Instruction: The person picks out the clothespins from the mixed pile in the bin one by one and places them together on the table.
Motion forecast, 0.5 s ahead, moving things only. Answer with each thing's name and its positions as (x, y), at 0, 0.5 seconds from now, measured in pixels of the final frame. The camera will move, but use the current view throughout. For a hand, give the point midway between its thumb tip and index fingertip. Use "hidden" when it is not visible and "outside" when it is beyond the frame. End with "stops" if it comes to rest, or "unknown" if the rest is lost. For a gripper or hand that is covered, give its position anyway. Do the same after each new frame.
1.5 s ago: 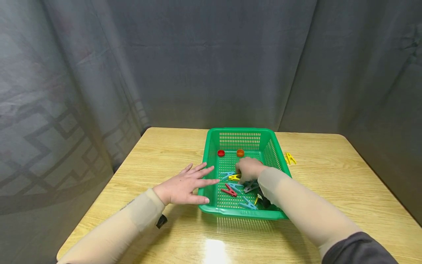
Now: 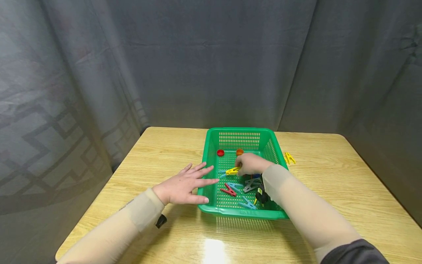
yellow clothespin: (232, 172) (231, 163)

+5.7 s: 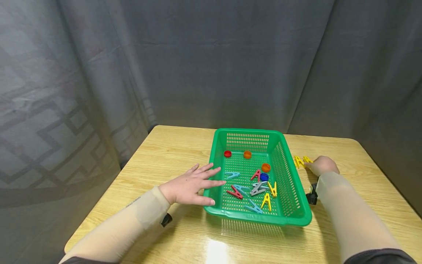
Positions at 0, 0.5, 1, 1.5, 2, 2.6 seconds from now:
right hand: (314, 168) (315, 169) (316, 168) (321, 161) (317, 146) (299, 129)

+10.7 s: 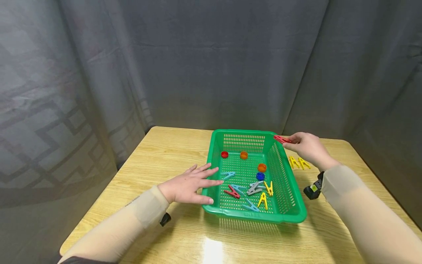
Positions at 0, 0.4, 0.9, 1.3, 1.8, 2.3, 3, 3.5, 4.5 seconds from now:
red clothespin: hidden (289, 144) (297, 148) (302, 152) (309, 156) (313, 159) (313, 162) stops

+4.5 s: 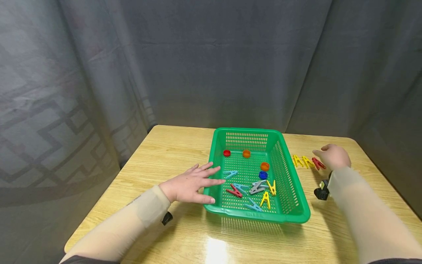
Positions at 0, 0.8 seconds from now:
right hand: (324, 151) (298, 130)

